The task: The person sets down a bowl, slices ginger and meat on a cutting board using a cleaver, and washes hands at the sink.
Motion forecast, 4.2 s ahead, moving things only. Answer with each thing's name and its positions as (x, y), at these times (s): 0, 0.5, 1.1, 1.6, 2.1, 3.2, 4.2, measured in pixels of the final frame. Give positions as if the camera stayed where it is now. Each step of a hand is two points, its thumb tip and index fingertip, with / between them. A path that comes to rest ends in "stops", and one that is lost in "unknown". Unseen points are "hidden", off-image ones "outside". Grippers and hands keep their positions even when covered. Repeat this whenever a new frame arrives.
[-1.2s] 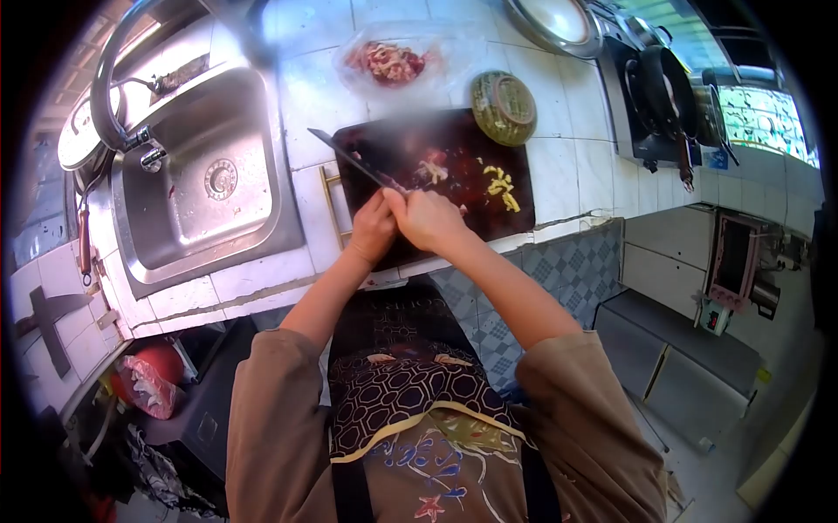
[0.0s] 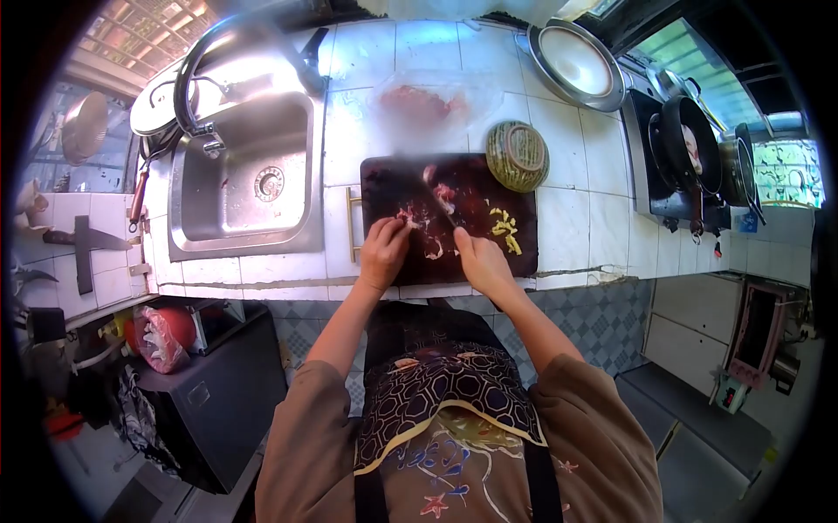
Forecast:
steel cleaver: (437, 204) (477, 191) (483, 212) (451, 233) (439, 188) (431, 249) (433, 210)
bunch of raw meat slices: (444, 196) (427, 176) hidden hidden hidden hidden hidden
bunch of small raw meat pieces: (410, 220) (445, 207) (452, 235) (438, 239) (420, 187) hidden hidden
left hand: (404, 235)/(408, 227) (435, 180)/(430, 173) (441, 251)/(449, 235) (440, 257)/(430, 227) (431, 196)/(420, 179) (355, 202)/(357, 206) (247, 189)/(244, 193)
right hand: (459, 229)/(461, 254) (519, 239)/(506, 273) (519, 257)/(515, 297) (490, 258)/(473, 283) (479, 224)/(474, 268) (479, 289)/(495, 263) (363, 193)/(368, 182)

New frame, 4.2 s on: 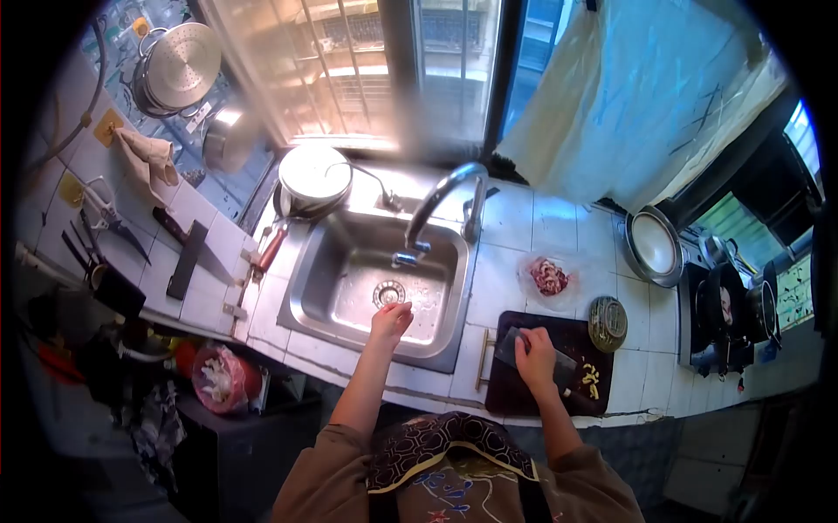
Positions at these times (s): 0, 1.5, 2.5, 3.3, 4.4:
left hand: (405, 302)/(401, 304) (405, 258)/(406, 263) (363, 297)/(361, 283) (405, 319)/(399, 312) (306, 462)/(300, 456)
right hand: (518, 340)/(522, 333) (492, 201)/(496, 186) (469, 361)/(473, 365) (503, 349)/(508, 331) (351, 464)/(359, 462)

